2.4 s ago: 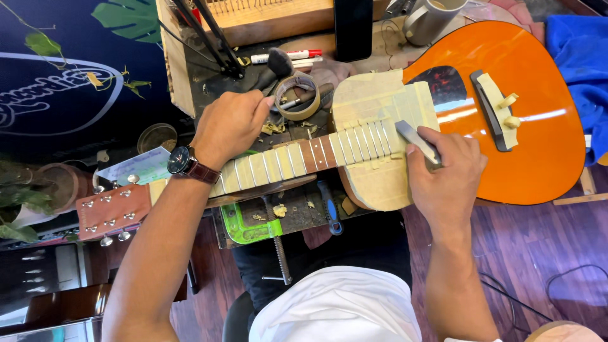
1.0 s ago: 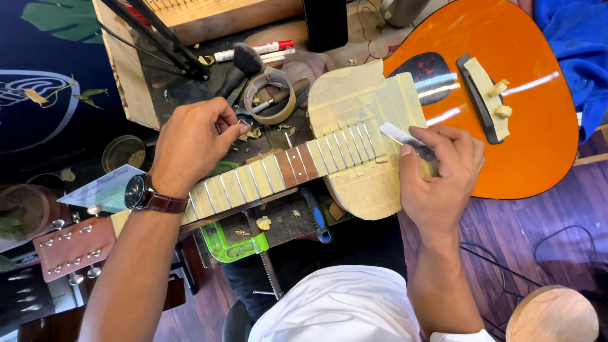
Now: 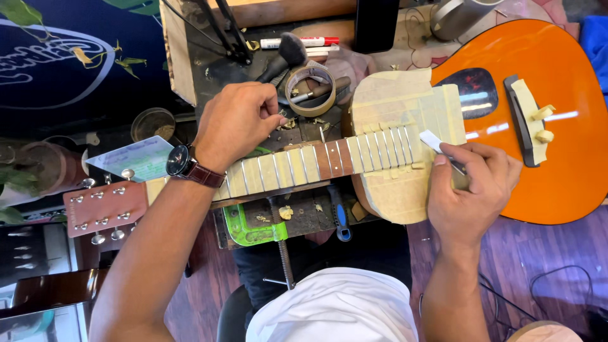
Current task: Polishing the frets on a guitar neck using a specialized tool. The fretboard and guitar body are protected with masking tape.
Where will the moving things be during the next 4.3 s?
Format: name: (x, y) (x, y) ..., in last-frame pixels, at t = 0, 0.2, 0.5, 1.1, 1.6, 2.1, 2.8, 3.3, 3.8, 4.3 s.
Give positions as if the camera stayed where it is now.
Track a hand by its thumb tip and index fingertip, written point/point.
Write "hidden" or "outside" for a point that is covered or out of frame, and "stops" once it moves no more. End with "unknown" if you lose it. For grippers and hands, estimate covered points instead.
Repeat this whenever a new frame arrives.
roll of masking tape: (310, 90) (310, 90) (310, 90) (310, 90) (315, 92) (271, 96) (265, 102) (261, 106) stops
left hand: (285, 119)/(267, 122) (281, 120)/(269, 123) (277, 110)/(277, 119) (290, 114)/(255, 134) (308, 115)/(303, 114) (275, 105)/(259, 106) (300, 117)/(279, 129) (315, 133)/(302, 142) (313, 147)/(303, 147) (312, 145)/(304, 147)

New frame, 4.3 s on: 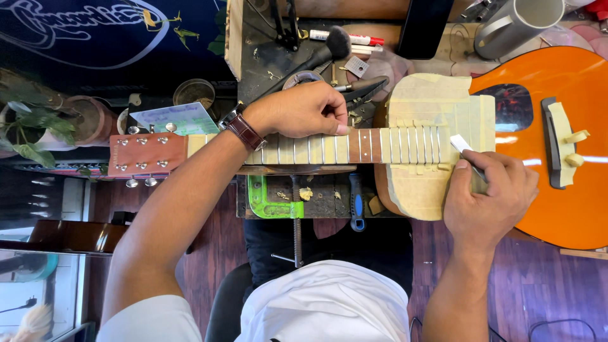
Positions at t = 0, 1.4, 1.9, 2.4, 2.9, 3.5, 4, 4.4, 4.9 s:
left hand: (347, 132)/(339, 133) (332, 180)/(309, 135) (325, 173)/(318, 133) (326, 173)/(319, 133) stops
right hand: (468, 164)/(466, 155) (431, 198)/(429, 192) (340, 221)/(341, 171) (361, 219)/(338, 167) (368, 216)/(338, 167) (356, 208)/(344, 176) (363, 206)/(343, 174) (349, 190)/(339, 182) (348, 174)/(347, 180)

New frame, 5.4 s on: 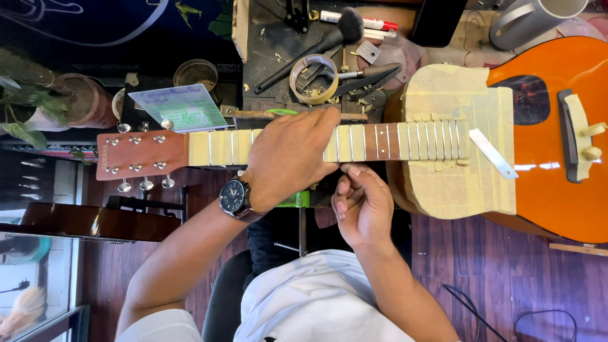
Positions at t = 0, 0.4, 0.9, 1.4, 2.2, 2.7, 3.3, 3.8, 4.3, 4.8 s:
strip of masking tape: (357, 143) (357, 143) (357, 146) (354, 146) (338, 144) (345, 117) (377, 113) (398, 157) (408, 181) (404, 182)
left hand: (334, 162)/(331, 125) (333, 164)/(332, 127) (333, 168)/(333, 126) (332, 168)/(333, 127) (332, 170)/(333, 127) (330, 171)/(333, 125) (334, 169)/(331, 121) (364, 170)/(346, 126) (396, 167)/(409, 151) (383, 162)/(411, 149)
right hand: (353, 170)/(348, 173) (354, 166)/(352, 173) (359, 174)/(358, 177) (359, 168)/(363, 156) (363, 147)/(362, 149) (363, 96)/(361, 95) (406, 108)/(401, 107) (415, 158)/(409, 157) (400, 181)/(401, 178) (395, 189)/(387, 191)

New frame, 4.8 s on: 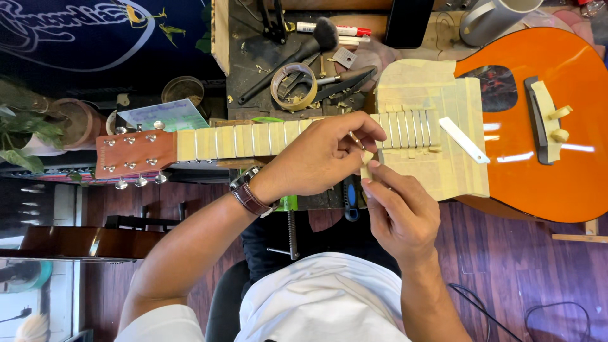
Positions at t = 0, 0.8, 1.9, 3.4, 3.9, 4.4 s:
strip of masking tape: (366, 164) (372, 137) (367, 131) stops
left hand: (359, 154)/(384, 140) (376, 116)/(379, 111) (372, 109)/(373, 104) (369, 107)/(372, 100) (368, 107)/(362, 110) (362, 117)/(362, 123)
right hand: (373, 179)/(364, 181) (380, 156)/(373, 158) (377, 150)/(370, 151) (377, 151)/(368, 154) (391, 153)/(382, 154) (396, 158)/(390, 158)

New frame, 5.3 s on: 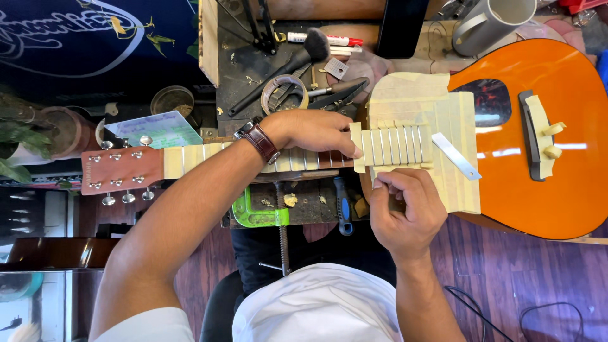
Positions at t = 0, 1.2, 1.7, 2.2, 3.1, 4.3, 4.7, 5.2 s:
left hand: (362, 160)/(356, 155) (359, 157)/(349, 158) (354, 133)/(353, 146) (356, 133)/(359, 142) (360, 125)/(342, 132) (354, 121)/(335, 130) (359, 114)/(336, 132) (362, 115)/(332, 129)
right hand: (387, 178)/(381, 178) (386, 176)/(380, 177) (385, 177)/(379, 177) (386, 176)/(379, 176) (429, 141)/(401, 112) (460, 162)/(457, 141) (468, 157)/(471, 153) (462, 159)/(466, 165)

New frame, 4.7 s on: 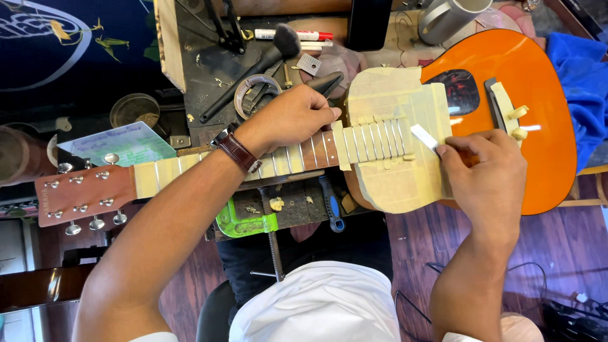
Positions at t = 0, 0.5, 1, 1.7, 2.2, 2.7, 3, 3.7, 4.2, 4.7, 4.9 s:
flat metal blade: (429, 142) (433, 140) (371, 151) (350, 150) (346, 148) (347, 154) (352, 176) (358, 180) (356, 181) (360, 191) (367, 182)
left hand: (339, 112)/(318, 133) (341, 113)/(314, 130) (334, 124)/(330, 133) (333, 124)/(332, 129) (333, 125)/(333, 130) (337, 121)/(324, 134) (336, 123)/(322, 134) (342, 123)/(324, 135) (343, 125)/(323, 135) (341, 119)/(322, 129) (336, 110)/(327, 117)
right hand: (447, 146)/(448, 141) (441, 148)/(445, 154) (380, 159)/(381, 132) (360, 155)/(354, 137) (355, 152)/(348, 138) (358, 165)/(346, 151) (363, 187)/(351, 169) (370, 189)/(362, 170) (368, 191)/(359, 171) (371, 200)/(357, 187) (376, 186)/(369, 168)

